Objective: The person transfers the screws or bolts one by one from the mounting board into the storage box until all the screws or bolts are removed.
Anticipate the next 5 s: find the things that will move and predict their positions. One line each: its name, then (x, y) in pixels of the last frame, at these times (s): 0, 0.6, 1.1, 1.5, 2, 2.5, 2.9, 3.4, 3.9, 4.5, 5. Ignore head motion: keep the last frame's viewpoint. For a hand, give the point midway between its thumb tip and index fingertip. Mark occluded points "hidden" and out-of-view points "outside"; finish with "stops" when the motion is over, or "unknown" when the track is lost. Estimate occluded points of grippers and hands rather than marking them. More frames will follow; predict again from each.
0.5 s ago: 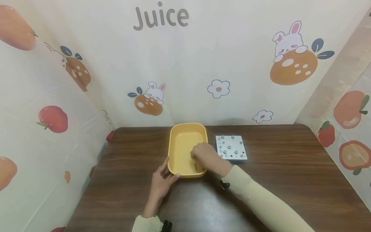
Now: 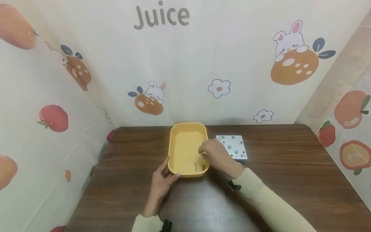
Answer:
right hand: (202, 156) (206, 153) (212, 152) (219, 153) (222, 155) (222, 157) (222, 158) (220, 156) (222, 156) stops

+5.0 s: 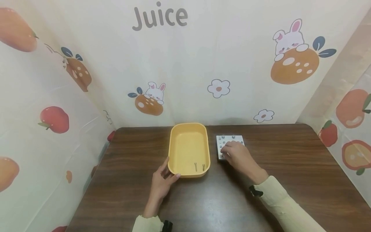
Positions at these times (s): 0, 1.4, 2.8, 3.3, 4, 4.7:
small metal screw: hidden hidden (196, 159) (192, 158) (189, 158) (187, 160)
right hand: (223, 154) (210, 151) (197, 155) (193, 156) (190, 155) (188, 157)

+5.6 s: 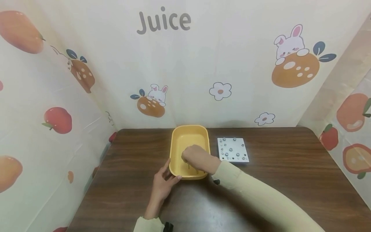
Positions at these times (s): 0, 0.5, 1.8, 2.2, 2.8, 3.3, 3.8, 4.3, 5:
small metal screw: (188, 166) (189, 168) (181, 172) stops
right hand: (190, 163) (188, 165) (195, 163) (201, 158) (210, 153) (218, 151) (223, 151) stops

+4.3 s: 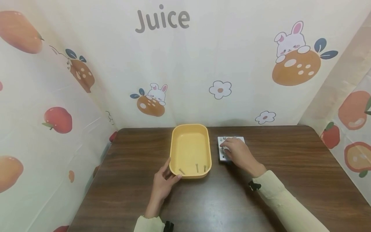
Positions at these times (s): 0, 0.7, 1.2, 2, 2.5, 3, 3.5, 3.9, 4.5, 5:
right hand: (224, 149) (223, 149) (224, 149) (224, 149) (224, 148) (224, 148) (217, 145) (209, 144) (201, 148) (196, 150)

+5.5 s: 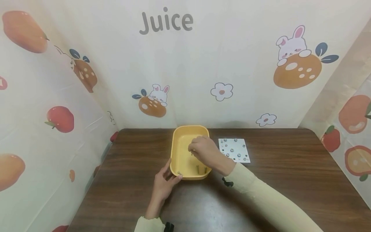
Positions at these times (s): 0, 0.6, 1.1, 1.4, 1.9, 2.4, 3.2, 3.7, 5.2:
small metal screw: (192, 153) (187, 154) (185, 155) (184, 159) (183, 160) (183, 161) (182, 162) (182, 162) (178, 164)
right hand: (191, 152) (186, 152) (187, 153) (186, 155) (184, 156) (182, 156) (180, 155) (180, 154) (190, 151)

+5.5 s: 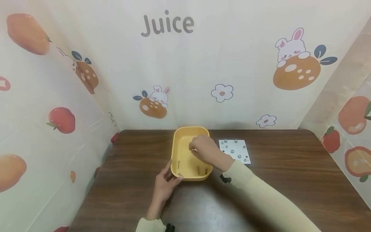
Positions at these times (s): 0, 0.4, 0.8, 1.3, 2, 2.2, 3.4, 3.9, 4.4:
right hand: (192, 152) (198, 150) (206, 148) (213, 147) (222, 145) stops

